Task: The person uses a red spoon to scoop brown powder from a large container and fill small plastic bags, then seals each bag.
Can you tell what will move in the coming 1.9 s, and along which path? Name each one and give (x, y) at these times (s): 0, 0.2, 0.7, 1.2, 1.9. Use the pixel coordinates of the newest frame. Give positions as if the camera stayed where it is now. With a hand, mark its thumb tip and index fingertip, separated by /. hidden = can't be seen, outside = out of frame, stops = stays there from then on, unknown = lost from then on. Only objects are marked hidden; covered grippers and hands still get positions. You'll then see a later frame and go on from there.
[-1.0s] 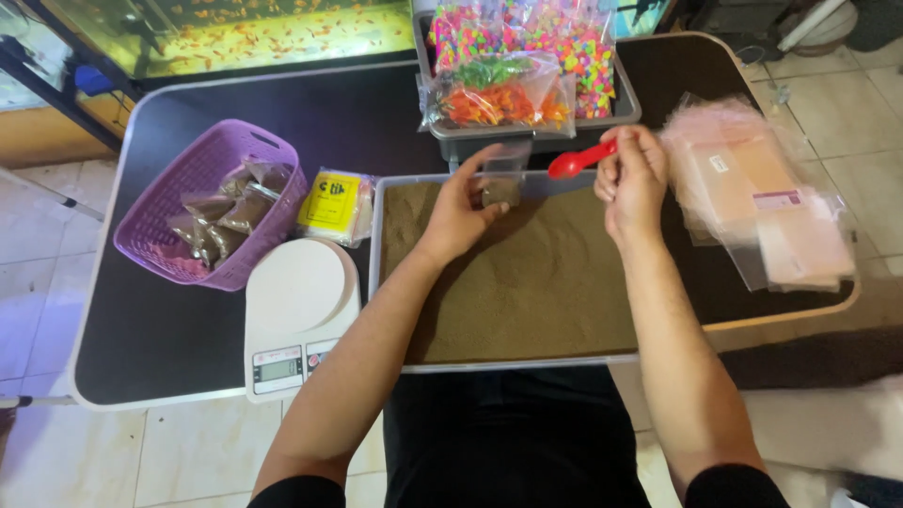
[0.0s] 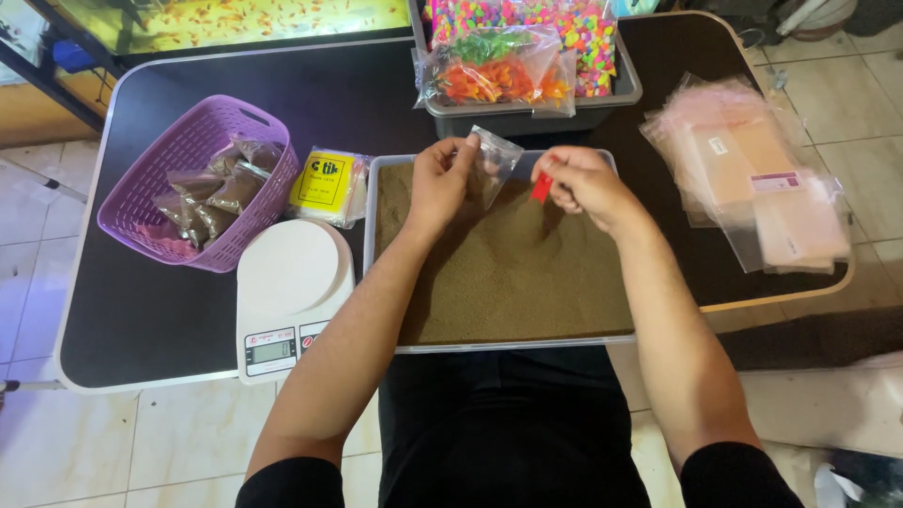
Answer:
red plastic spoon: (540, 192) (559, 168) (567, 154) (558, 158) (554, 156)
small clear zip bag: (491, 165) (502, 176) (515, 190) (519, 198) (527, 188)
left hand: (477, 137)/(487, 147) (493, 153)/(498, 159) (515, 176)/(516, 171) (512, 167)/(524, 178) (532, 227)/(538, 160)
right hand: (544, 159)/(536, 172) (574, 133)/(559, 143) (596, 120)/(579, 128) (582, 121)/(563, 131) (578, 125)/(563, 141)

